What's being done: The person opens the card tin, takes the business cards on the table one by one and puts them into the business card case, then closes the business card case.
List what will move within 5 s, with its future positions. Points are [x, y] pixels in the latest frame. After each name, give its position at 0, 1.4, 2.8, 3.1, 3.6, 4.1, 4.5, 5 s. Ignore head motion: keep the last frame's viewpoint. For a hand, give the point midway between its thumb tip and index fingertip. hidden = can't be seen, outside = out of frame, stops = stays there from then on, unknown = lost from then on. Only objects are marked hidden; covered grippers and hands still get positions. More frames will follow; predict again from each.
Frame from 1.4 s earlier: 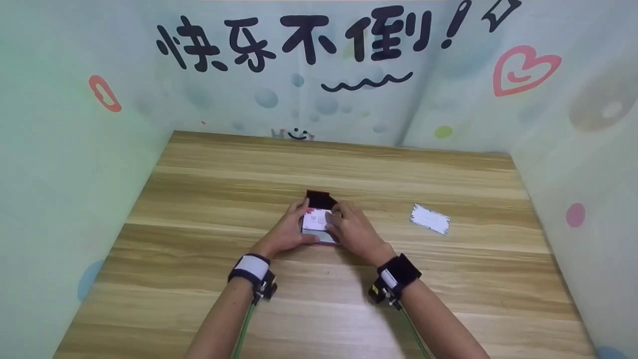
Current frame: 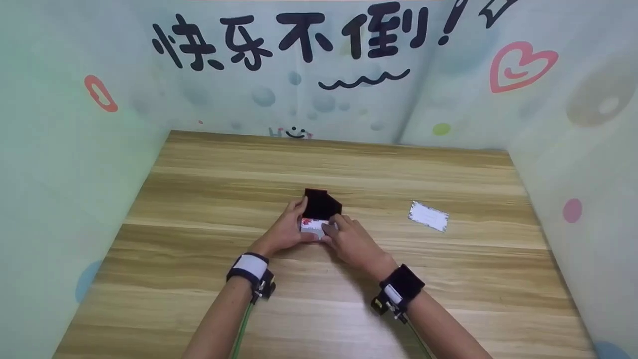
white business card with blue-marked edges: [428, 216] [428, 216] [428, 215] [426, 215] [424, 217] [423, 218] [408, 214] [387, 214]
right hand: [320, 224] [378, 215] [433, 210] [434, 210] [430, 215] [429, 213] [415, 209] [394, 207]

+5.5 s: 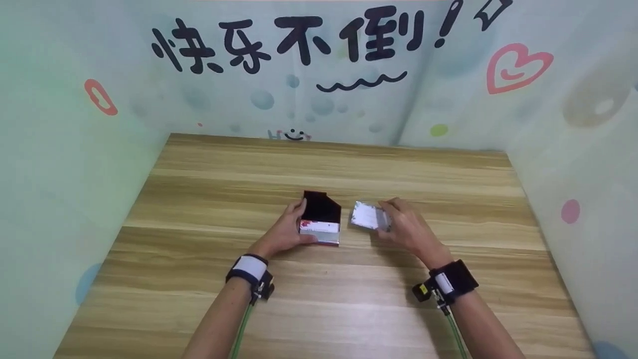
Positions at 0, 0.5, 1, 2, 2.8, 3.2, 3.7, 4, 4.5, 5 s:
white business card with blue-marked edges: [370, 216] [348, 215] [333, 215] [317, 219] [316, 219] [315, 222] stops
right hand: [378, 209] [355, 207] [337, 207] [323, 215] [322, 217] [324, 222] [323, 226] [325, 227] [324, 220] [335, 205]

